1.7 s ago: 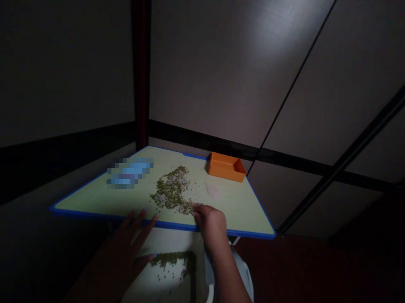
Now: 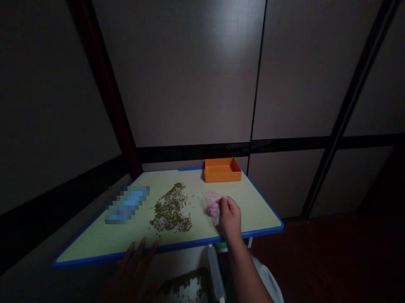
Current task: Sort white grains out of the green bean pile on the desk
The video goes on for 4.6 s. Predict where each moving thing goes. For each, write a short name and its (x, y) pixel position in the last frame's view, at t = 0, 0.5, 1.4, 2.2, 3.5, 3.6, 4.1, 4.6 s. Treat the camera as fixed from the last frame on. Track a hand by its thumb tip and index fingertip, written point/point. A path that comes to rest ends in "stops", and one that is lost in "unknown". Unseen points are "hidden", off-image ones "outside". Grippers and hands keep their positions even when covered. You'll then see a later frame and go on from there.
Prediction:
right hand: (222, 195)/(218, 205) (228, 195)/(216, 203) (218, 198)/(210, 205) (215, 200)/(210, 208) (212, 202)/(210, 210) stops

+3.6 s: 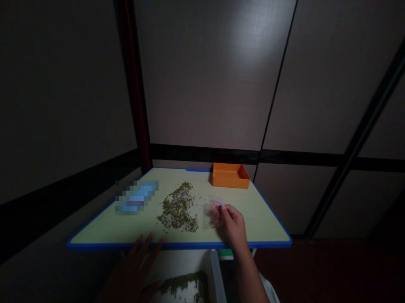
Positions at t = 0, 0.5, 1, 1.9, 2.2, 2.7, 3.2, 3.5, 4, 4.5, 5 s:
clear plastic set square: (216, 211) (216, 211) (216, 212) (214, 213) (213, 214) (212, 216) (212, 216) (222, 200) (206, 223) (221, 210) (214, 223)
right hand: (221, 205)/(218, 214) (221, 205)/(217, 213) (221, 206)/(217, 213) (220, 207)/(217, 216) (216, 209)/(215, 215) (215, 209)/(213, 216) (217, 208)/(214, 219) (227, 204)/(224, 196) (209, 219)/(208, 222) (225, 211)/(224, 205) (220, 223)/(220, 226)

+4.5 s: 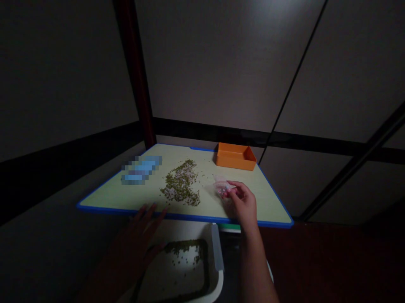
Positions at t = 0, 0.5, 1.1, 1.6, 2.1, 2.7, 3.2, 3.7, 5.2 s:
clear plastic set square: (223, 189) (215, 200) (209, 202) (208, 201) (207, 199) (206, 198) (204, 198) (206, 194) (203, 191)
right hand: (227, 189)/(226, 184) (221, 200)/(220, 203) (211, 207)/(211, 206) (210, 204)/(209, 204) (209, 202)/(208, 203) (206, 199)/(206, 202) (204, 198)/(205, 201) (207, 194)/(208, 198) (205, 192)/(207, 193)

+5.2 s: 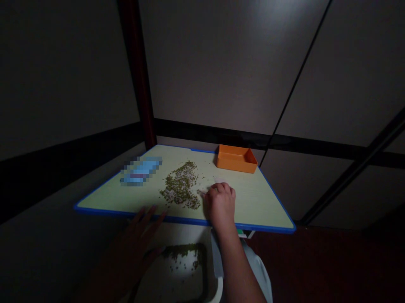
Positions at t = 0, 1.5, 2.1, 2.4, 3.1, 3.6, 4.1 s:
clear plastic set square: (204, 194) (238, 187) (229, 181) (231, 181) (249, 200) (230, 217) (203, 208)
right hand: (206, 195)/(207, 196) (253, 186)/(240, 184) (240, 190)/(236, 173) (252, 191)/(238, 173) (260, 193)/(252, 201) (248, 195)/(230, 221) (200, 212)/(202, 213)

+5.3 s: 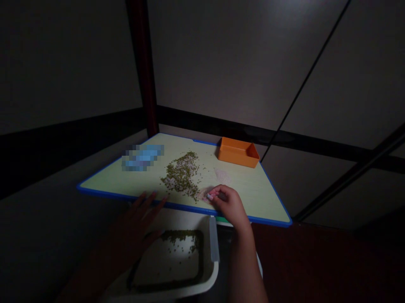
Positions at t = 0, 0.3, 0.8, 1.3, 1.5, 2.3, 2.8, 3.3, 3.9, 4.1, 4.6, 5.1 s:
clear plastic set square: (208, 195) (208, 194) (206, 196) (205, 196) (205, 195) (206, 198) (203, 199) (202, 199) (200, 199) (200, 199) (199, 199) (202, 197)
right hand: (209, 197)/(209, 196) (209, 195)/(210, 198) (210, 197)/(209, 199) (208, 198)/(208, 199) (209, 197)/(208, 198) (211, 199)/(209, 200) (209, 200)/(207, 202) (209, 199)/(207, 202) (206, 200)/(204, 202) (205, 200)/(203, 203) (204, 199)/(202, 201) (207, 198)/(206, 201)

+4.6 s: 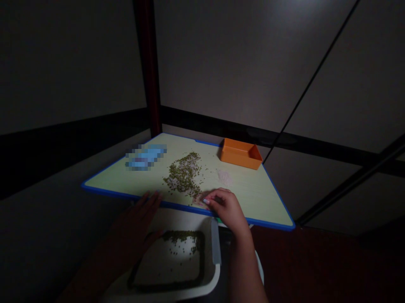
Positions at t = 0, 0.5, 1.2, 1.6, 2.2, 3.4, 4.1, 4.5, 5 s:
clear plastic set square: (201, 200) (205, 198) (236, 184) (263, 180) (267, 177) (204, 202) (214, 190) (204, 192) (202, 194)
right hand: (206, 200)/(204, 202) (209, 200)/(209, 202) (243, 182)/(237, 183) (258, 187)/(272, 179) (275, 192)/(276, 177) (207, 208)/(194, 200) (222, 195)/(214, 189) (207, 193)/(200, 192) (207, 197)/(200, 195)

